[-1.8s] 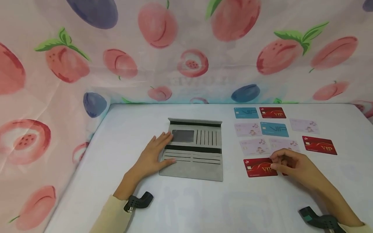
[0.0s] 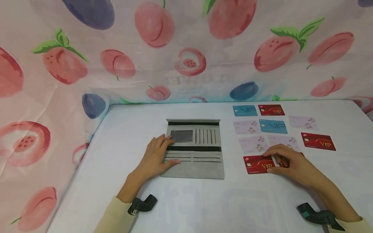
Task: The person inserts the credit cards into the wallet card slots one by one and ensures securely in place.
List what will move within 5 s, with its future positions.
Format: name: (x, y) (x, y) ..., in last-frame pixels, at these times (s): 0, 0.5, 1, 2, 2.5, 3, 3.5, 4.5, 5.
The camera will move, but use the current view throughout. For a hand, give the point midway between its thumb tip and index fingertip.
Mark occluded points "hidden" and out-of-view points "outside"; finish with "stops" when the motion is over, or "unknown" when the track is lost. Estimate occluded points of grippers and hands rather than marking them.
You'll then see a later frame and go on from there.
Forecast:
red VIP card: (260, 164) (262, 163) (263, 163) (264, 140) (243, 131) (224, 126) (213, 125) (209, 134) (208, 137)
right hand: (265, 162) (264, 161) (266, 162) (271, 138) (250, 130) (232, 124) (221, 121) (218, 130) (215, 133)

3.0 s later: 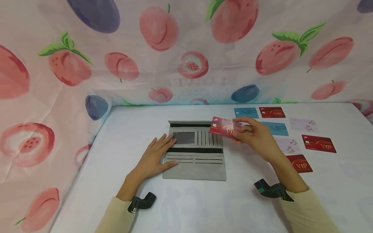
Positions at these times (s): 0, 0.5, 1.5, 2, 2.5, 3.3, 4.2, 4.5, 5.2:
red VIP card: (226, 128) (215, 127) (211, 136) (210, 139) (207, 137) (199, 138) (196, 138) (194, 138) (193, 137)
right hand: (234, 126) (223, 123) (220, 132) (217, 135) (215, 133) (210, 135) (207, 136) (205, 137) (205, 139)

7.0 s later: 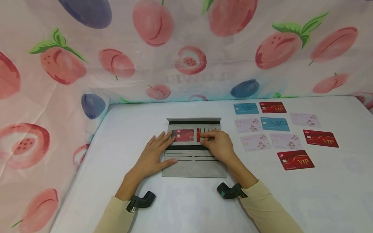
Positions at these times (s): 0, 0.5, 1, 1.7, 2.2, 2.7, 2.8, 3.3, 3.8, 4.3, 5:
right hand: (201, 139) (201, 141) (202, 142) (246, 130) (263, 140) (262, 142) (263, 141) (279, 143) (292, 158) stops

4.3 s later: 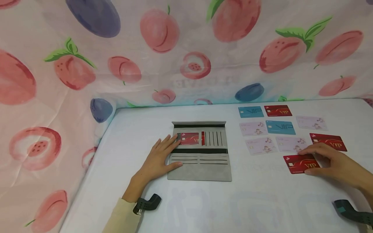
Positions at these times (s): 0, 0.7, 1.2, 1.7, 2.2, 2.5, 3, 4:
red VIP card: (302, 164) (302, 163) (306, 162) (307, 161) (304, 156) (299, 147) (274, 137) (240, 129)
right hand: (301, 164) (301, 163) (302, 162) (304, 162) (309, 155) (306, 145) (284, 135) (249, 127)

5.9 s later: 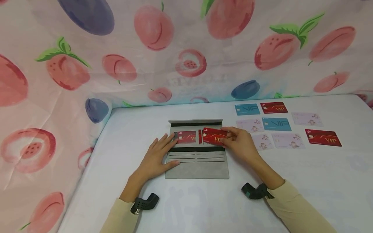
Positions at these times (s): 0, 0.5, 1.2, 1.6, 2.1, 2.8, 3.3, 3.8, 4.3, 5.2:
red VIP card: (215, 137) (214, 137) (213, 136) (210, 136) (208, 136) (206, 136) (204, 136) (202, 136) stops
right hand: (222, 134) (221, 132) (221, 131) (219, 133) (218, 134) (217, 132) (215, 135) (214, 136) stops

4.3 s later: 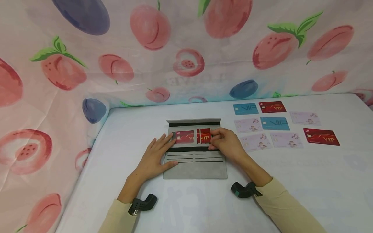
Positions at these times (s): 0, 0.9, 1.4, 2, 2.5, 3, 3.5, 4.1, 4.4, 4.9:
red VIP card: (199, 136) (198, 136) (197, 136) (194, 136) stops

